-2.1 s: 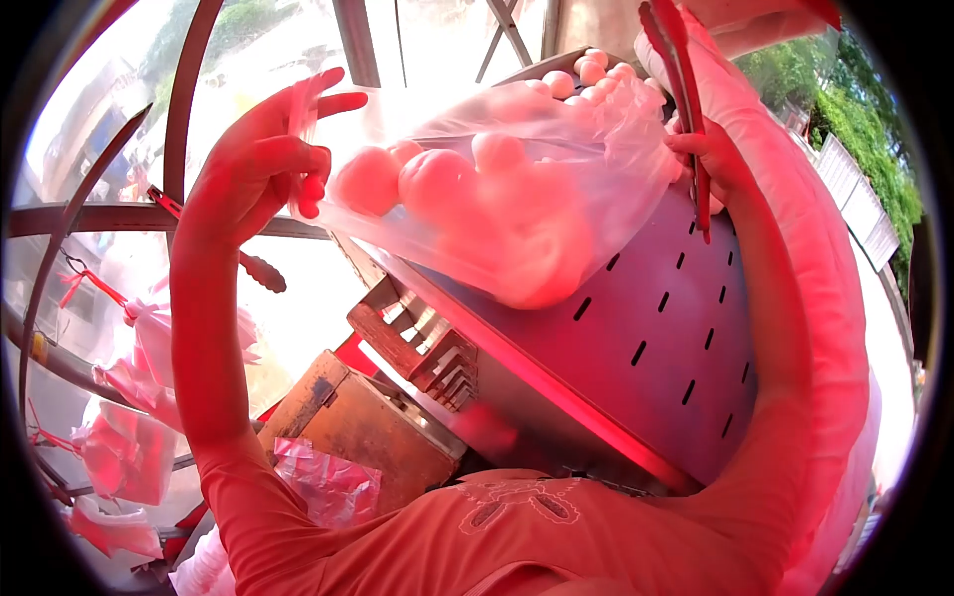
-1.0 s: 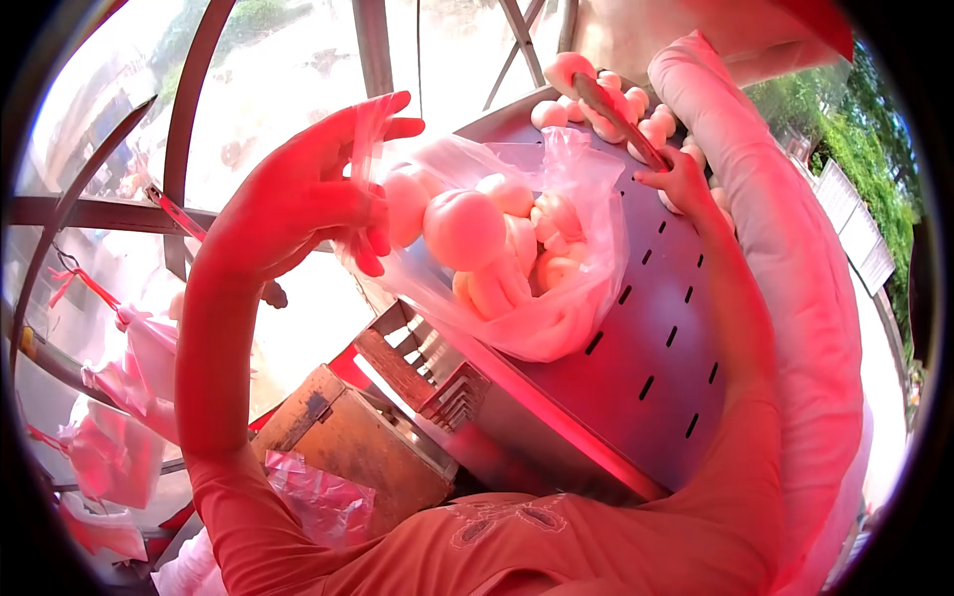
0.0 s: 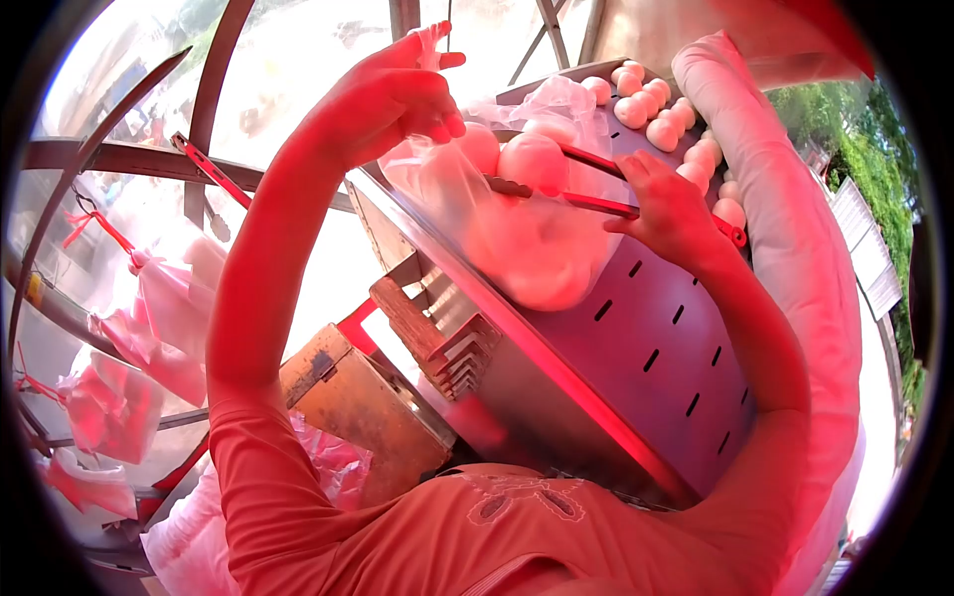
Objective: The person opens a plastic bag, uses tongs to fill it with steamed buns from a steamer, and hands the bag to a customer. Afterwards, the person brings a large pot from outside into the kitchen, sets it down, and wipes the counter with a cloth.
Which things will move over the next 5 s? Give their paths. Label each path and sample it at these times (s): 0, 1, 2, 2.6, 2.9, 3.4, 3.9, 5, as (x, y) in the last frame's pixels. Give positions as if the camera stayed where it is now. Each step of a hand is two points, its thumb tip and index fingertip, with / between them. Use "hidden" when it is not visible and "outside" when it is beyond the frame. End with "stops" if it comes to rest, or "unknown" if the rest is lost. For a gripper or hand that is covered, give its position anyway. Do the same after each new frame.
clear plastic bag of buns: (514, 201) (657, 180) (614, 165) (574, 173) (617, 162) (611, 174) (613, 163) (544, 177)
red metal tongs: (596, 186) (786, 189) (794, 190) (615, 172) (753, 132) (702, 156) (699, 149) (693, 99)
pair of round steamed buns: hidden (774, 120) (754, 108) (550, 138) hidden hidden hidden hidden
left hand: (447, 99)/(449, 34) (554, 145)/(577, 44) (536, 105)/(550, 25) (505, 83)/(500, 19) (500, 90)/(519, 19) (499, 103)/(491, 26) (513, 103)/(516, 25) (475, 54)/(489, 35)
right hand: (619, 221)/(630, 172) (776, 204)/(775, 191) (782, 230)/(781, 213) (654, 234)/(664, 163) (754, 179)/(760, 157) (708, 161)/(709, 160) (702, 154)/(707, 153) (666, 86)/(669, 86)

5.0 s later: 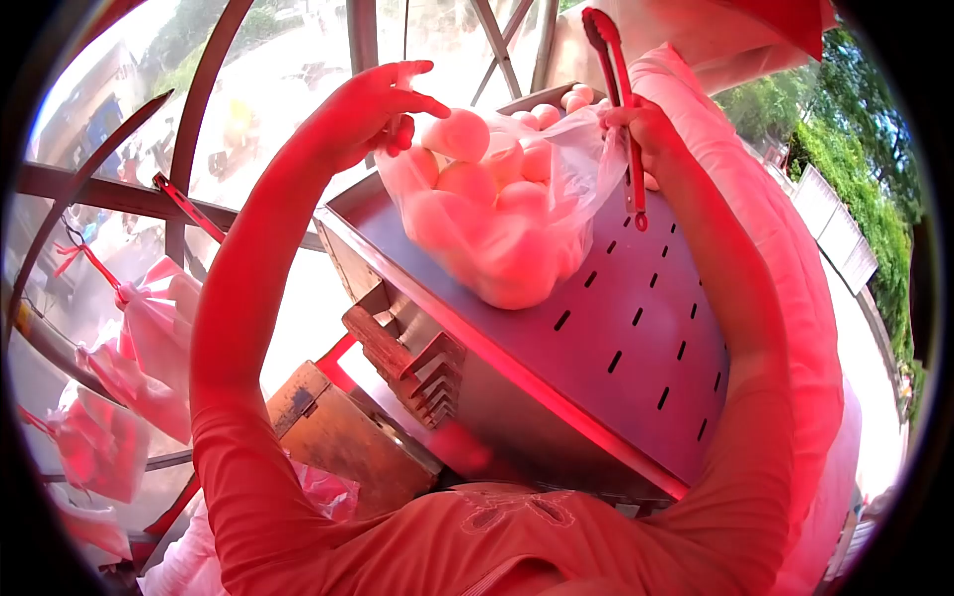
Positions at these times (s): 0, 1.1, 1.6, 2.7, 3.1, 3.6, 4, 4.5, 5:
clear plastic bag of buns: (492, 201) (408, 157) (179, 476) (380, 505) (753, 592) hidden hidden hidden hidden
red metal tongs: (622, 112) (840, 317) (484, 540) (723, 527) stops
white padded quilt: hidden (771, 303) (662, 196) (694, 336) (690, 277) stops
left hand: (421, 96)/(434, 78) outside unknown
right hand: (600, 104)/(604, 104) (869, 335)/(874, 333) (558, 422)/(541, 415) (777, 543)/(799, 521) outside outside unknown

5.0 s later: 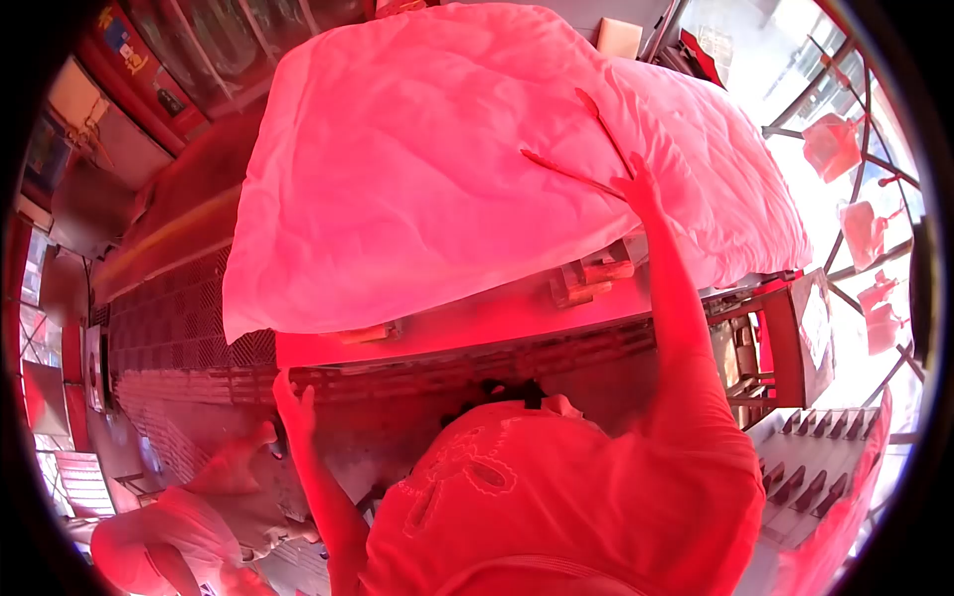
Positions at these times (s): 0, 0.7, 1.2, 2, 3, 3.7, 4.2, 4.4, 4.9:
red metal tongs: (593, 156) (578, 145) (336, 224) (325, 223) (322, 197) (322, 197) hidden hidden hidden
white padded quilt: (432, 171) (406, 180) (405, 154) (508, 88) stops
empty clear plastic bag: (817, 332) (817, 332) (817, 332) (817, 332) (817, 332) (817, 332) (817, 332) (818, 325) (850, 321)
left hand: (308, 389)/(285, 366) (269, 313)/(244, 299) (233, 288)/(211, 276) (358, 268)/(348, 236) (468, 303)/(470, 283) (767, 364)/(770, 357) (811, 339)/(812, 337) (813, 338)/(813, 337) (862, 310)/(862, 310)
right hand: (614, 176)/(633, 150) (584, 185)/(598, 181) (345, 255)/(363, 233) (507, 207)/(530, 182) (624, 340)/(642, 329) (720, 440)/(714, 443) (774, 408)/(768, 412) (791, 397)/(786, 400) (862, 337)/(872, 336)

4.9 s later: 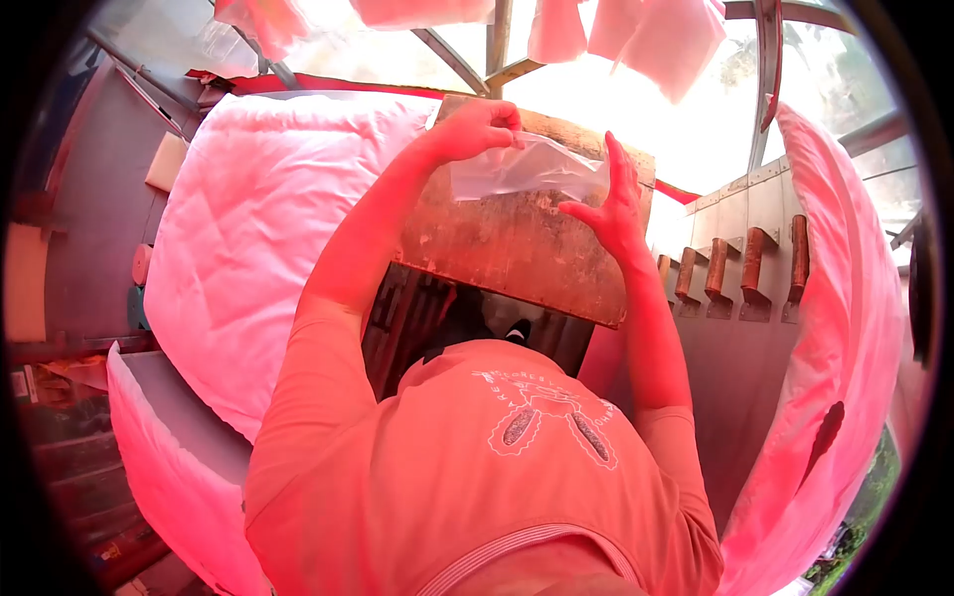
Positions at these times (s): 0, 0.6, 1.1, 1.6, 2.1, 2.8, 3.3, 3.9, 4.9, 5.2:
empty clear plastic bag: (529, 168) (495, 43) (527, 1) (505, 21) outside outside outside outside outside outside
red plastic string: hidden outside outside outside outside outside outside outside outside (529, 138)
left hand: (510, 140)/(511, 138) (503, 67)/(492, 33) (466, 95)/(469, 92) outside outside outside outside outside outside (497, 146)/(496, 144)
right hand: (574, 194)/(612, 141) (480, 14)/(474, 11) outside outside outside outside outside outside (469, 111)/(457, 92) (534, 186)/(568, 156)

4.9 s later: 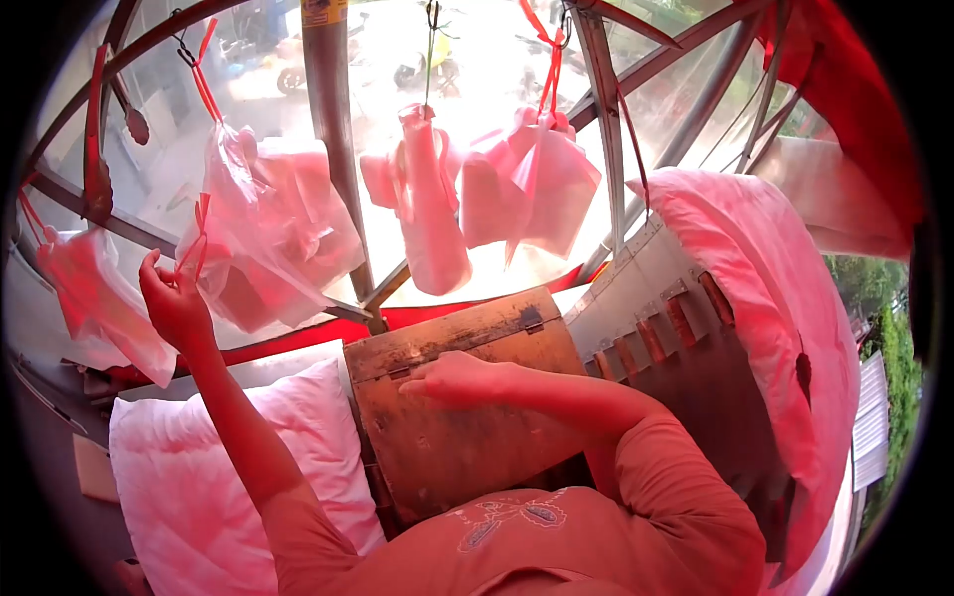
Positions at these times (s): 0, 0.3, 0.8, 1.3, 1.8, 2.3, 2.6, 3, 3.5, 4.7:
red plastic string: (198, 238) (516, 413) (675, 531) (733, 553) outside hidden hidden hidden hidden hidden
left hand: (183, 270)/(169, 258) (476, 418)/(470, 414) (649, 517)/(644, 515) (715, 540)/(711, 539) (701, 593)/(696, 594) outside unknown
right hand: (429, 401)/(405, 386) (538, 438)/(538, 391) (685, 526)/(680, 525) (727, 566)/(726, 561) outside outside unknown

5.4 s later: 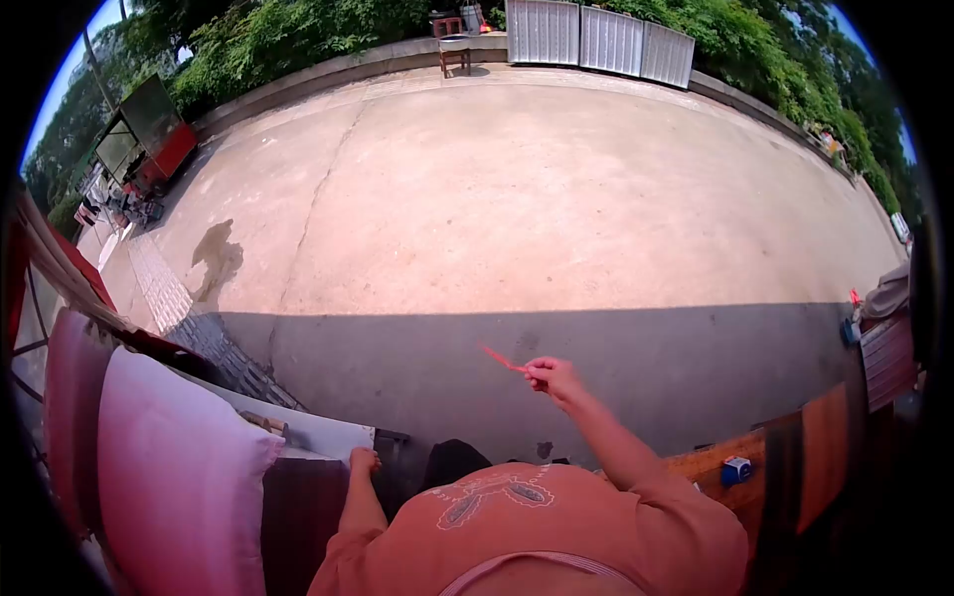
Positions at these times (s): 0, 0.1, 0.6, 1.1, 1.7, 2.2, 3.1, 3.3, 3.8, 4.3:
red plastic string: (502, 359) (480, 311) (488, 161) (455, 80) (474, 53) (454, 30) (464, 18) (456, 14) (441, 3) hidden
left hand: (374, 452)/(377, 454) (360, 450)/(362, 450) (394, 208)/(395, 209) (391, 161)/(392, 164) (432, 68)/(432, 70) (413, 71)/(412, 73) (446, 32)/(446, 33) (445, 38)/(445, 40) (449, 40)/(448, 42) (452, 26)/(453, 27)
right hand: (532, 369)/(529, 367) (505, 316)/(502, 315) (513, 160)/(512, 159) (467, 77)/(465, 79) (485, 54)/(484, 54) (460, 29)/(459, 30) (471, 17)/(470, 18) (463, 12)/(462, 13) (444, 2)/(446, 3) (473, 24)/(473, 26)

